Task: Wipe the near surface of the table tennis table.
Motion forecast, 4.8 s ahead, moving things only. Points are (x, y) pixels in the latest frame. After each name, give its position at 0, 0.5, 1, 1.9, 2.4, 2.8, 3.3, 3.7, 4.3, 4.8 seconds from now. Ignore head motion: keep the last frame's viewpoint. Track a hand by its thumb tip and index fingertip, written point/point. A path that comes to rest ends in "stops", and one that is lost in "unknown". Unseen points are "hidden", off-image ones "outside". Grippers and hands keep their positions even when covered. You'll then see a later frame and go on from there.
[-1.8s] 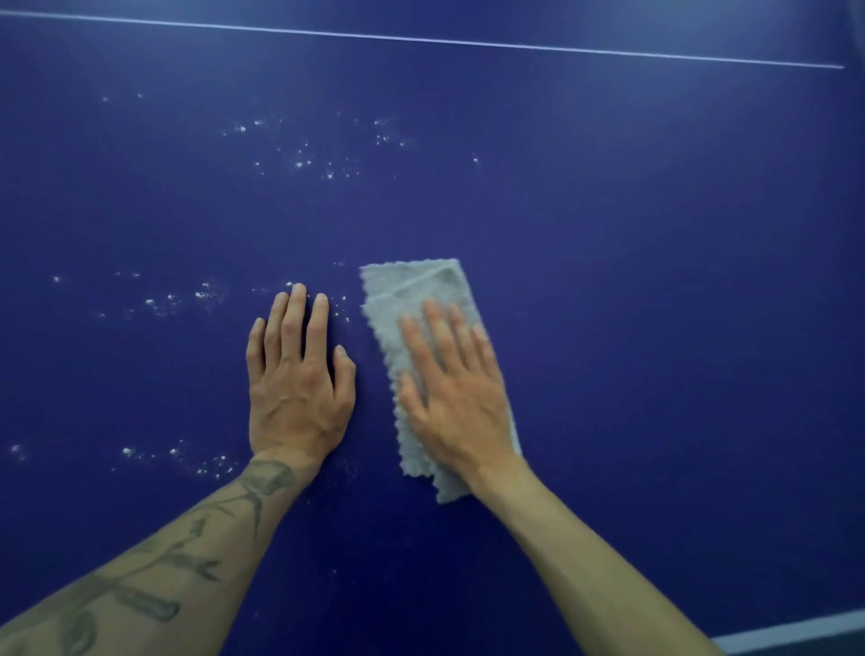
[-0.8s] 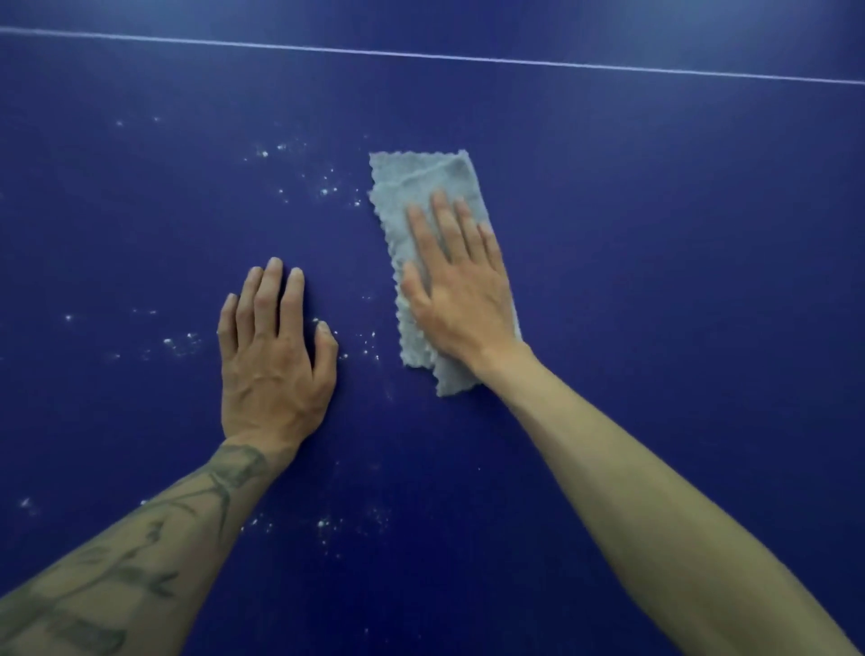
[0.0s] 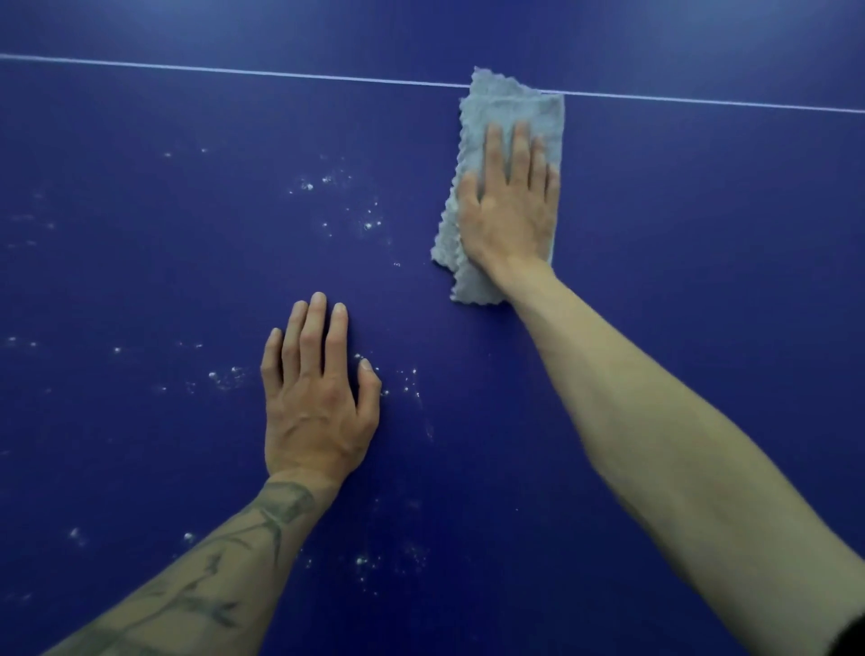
light grey cleaning cloth: (503, 189) (475, 200) (423, 209) (437, 319) (460, 349) (389, 418) (371, 431) (352, 407) (350, 506) (345, 513)
left hand: (356, 359)/(326, 306) (350, 359)/(326, 308) (267, 376)/(233, 325) (267, 377)/(235, 328) (269, 376)/(235, 327) (269, 375)/(233, 326) (269, 375)/(234, 327) (249, 384)/(228, 333) (229, 521)/(208, 458) (230, 520)/(208, 457)
right hand: (474, 172)/(504, 121) (441, 183)/(472, 132) (390, 193)/(418, 138) (402, 315)/(413, 252) (424, 345)/(440, 283) (358, 419)/(362, 354) (337, 432)/(345, 366) (315, 402)/(334, 335) (319, 505)/(323, 437) (311, 511)/(320, 441)

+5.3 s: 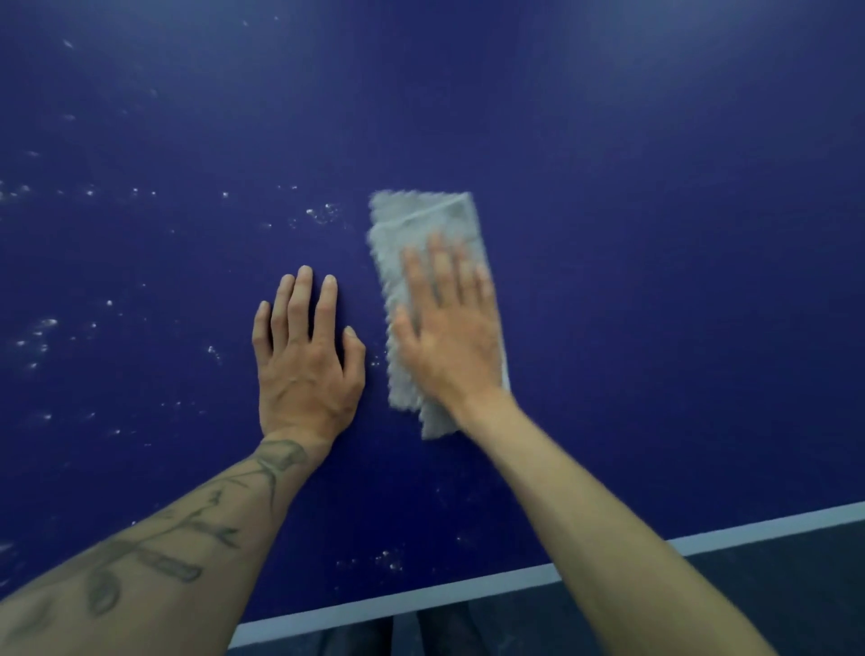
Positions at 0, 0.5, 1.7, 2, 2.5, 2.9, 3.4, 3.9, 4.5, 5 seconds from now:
light grey cleaning cloth: (438, 308) (440, 325) (515, 443) (523, 405) (565, 420) (571, 459) (526, 492) (388, 524) (399, 467) (387, 440)
left hand: (342, 327)/(316, 277) (341, 327)/(318, 277) (334, 352)/(310, 307) (338, 455)/(310, 404) (339, 451)/(311, 403) (335, 453)/(307, 405) (328, 455)/(304, 404) (161, 440)/(137, 391) (156, 429)/(132, 378) (153, 431)/(132, 376)
right hand: (406, 303)/(420, 244) (412, 319)/(426, 261) (485, 439)/(495, 377) (493, 393)/(521, 337) (535, 408)/(566, 352) (540, 451)/(565, 394) (493, 484)/(523, 428) (351, 519)/(380, 458) (369, 452)/(404, 396) (355, 426)/(387, 369)

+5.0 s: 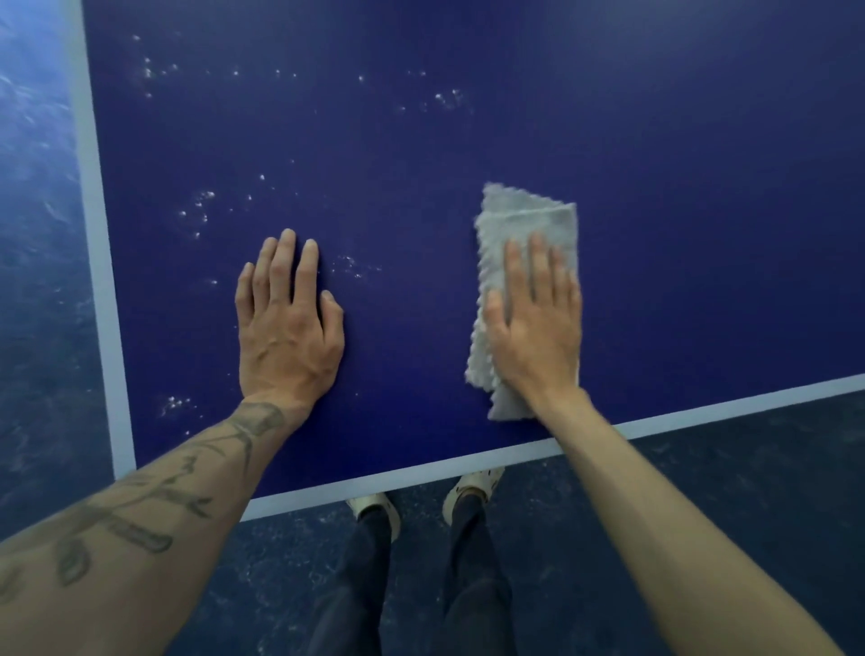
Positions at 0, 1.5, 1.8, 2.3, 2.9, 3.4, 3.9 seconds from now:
light grey cleaning cloth: (524, 303) (466, 202) (428, 126) (437, 74) (394, 57) outside outside
left hand: (320, 290)/(298, 240) (307, 212)/(282, 167) (302, 133)/(273, 86) (299, 134)/(269, 88) (299, 136)/(269, 89) stops
right hand: (496, 290)/(523, 238) (437, 197)/(442, 138) (401, 109)/(421, 54) (408, 55)/(432, 4) (363, 46)/outside outside outside

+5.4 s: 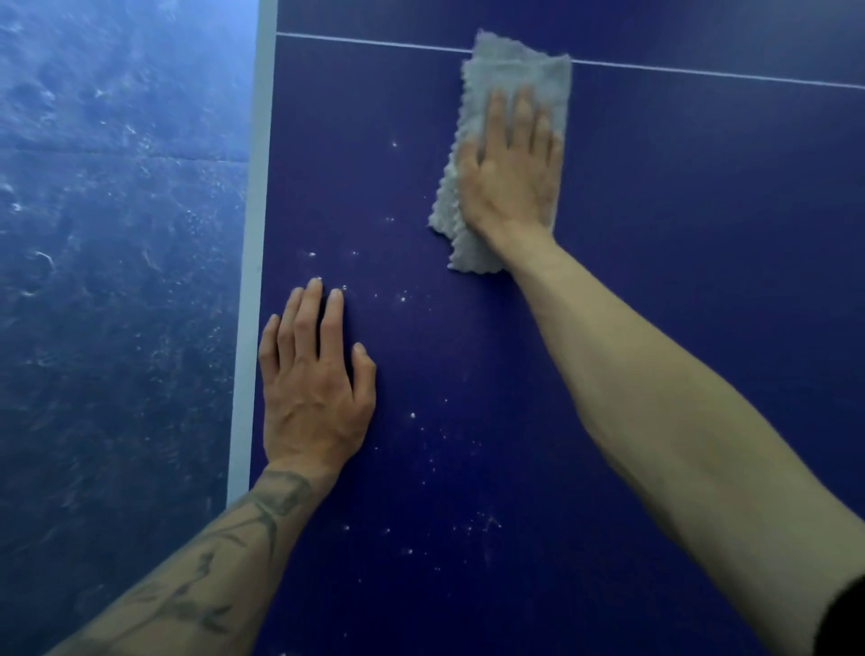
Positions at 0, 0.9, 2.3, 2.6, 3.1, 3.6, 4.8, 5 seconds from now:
light grey cleaning cloth: (504, 156) (524, 219) (530, 419) (440, 416) (441, 429) (433, 473) (510, 639) (538, 586)
left hand: (350, 342)/(323, 290) (349, 344)/(325, 291) (346, 378)/(324, 324) (327, 486)/(306, 427) (326, 485)/(304, 426) (324, 485)/(308, 428) (312, 604)/(294, 542) (312, 603)/(294, 543)
right hand: (473, 136)/(506, 84) (495, 203)/(523, 149) (495, 408)/(513, 344) (410, 407)/(427, 341) (408, 420)/(433, 355) (400, 466)/(422, 400) (474, 625)/(498, 560) (506, 573)/(549, 515)

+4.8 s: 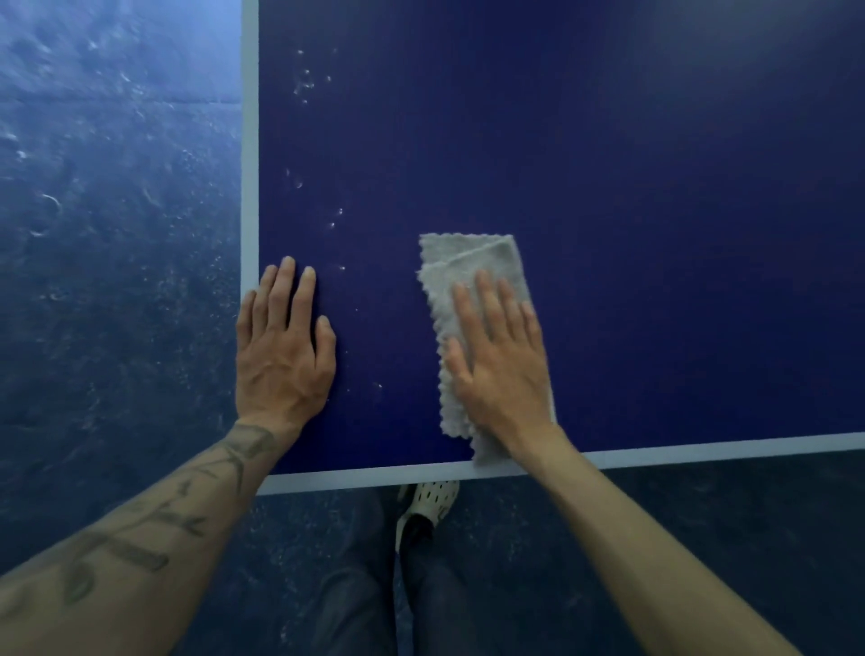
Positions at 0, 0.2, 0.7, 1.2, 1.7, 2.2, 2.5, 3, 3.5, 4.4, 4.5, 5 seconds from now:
light grey cleaning cloth: (484, 345) (505, 303) (487, 346) (428, 335) (413, 259) (401, 160) (332, 135) (282, 26) (283, 22) (308, 98) (284, 159) (284, 229)
left hand: (317, 317)/(299, 269) (317, 317)/(299, 269) (312, 315)/(297, 267) (269, 265)/(253, 217) (267, 201)/(256, 166) (268, 199)/(260, 169) (260, 167)/(231, 138) (262, 177)/(233, 144) (262, 174)/(234, 144) (255, 285)/(234, 262) (250, 291)/(234, 270) (226, 329)/(222, 311)
right hand: (454, 338)/(470, 280) (477, 290)/(510, 240) (459, 335)/(490, 284) (402, 323)/(433, 272) (387, 243)/(419, 196) (373, 144)/(398, 95) (303, 131)/(302, 75) (244, 19)/outside (237, 21)/outside (269, 96)/(265, 41) (246, 160)/(232, 108) (244, 234)/(231, 181)

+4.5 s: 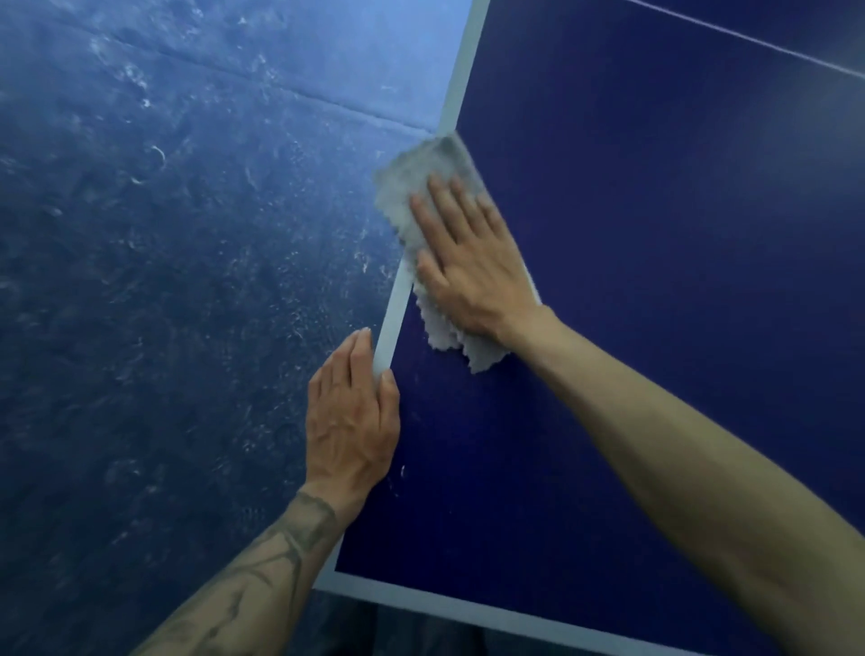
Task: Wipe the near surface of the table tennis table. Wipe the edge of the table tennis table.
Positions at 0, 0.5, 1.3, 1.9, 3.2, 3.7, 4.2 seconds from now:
light grey cleaning cloth: (454, 250) (435, 324) (485, 408) (503, 432) (342, 529) (276, 627) outside
left hand: (380, 372)/(363, 337) (349, 409)/(339, 377) (340, 420)/(341, 395) (343, 455)/(341, 424) (295, 550)/(310, 552) (226, 644)/(234, 644) outside
right hand: (420, 245)/(420, 186) (397, 320)/(397, 260) (462, 398)/(473, 335) (474, 420)/(500, 360) (294, 570)/(323, 503) outside/(321, 618) outside

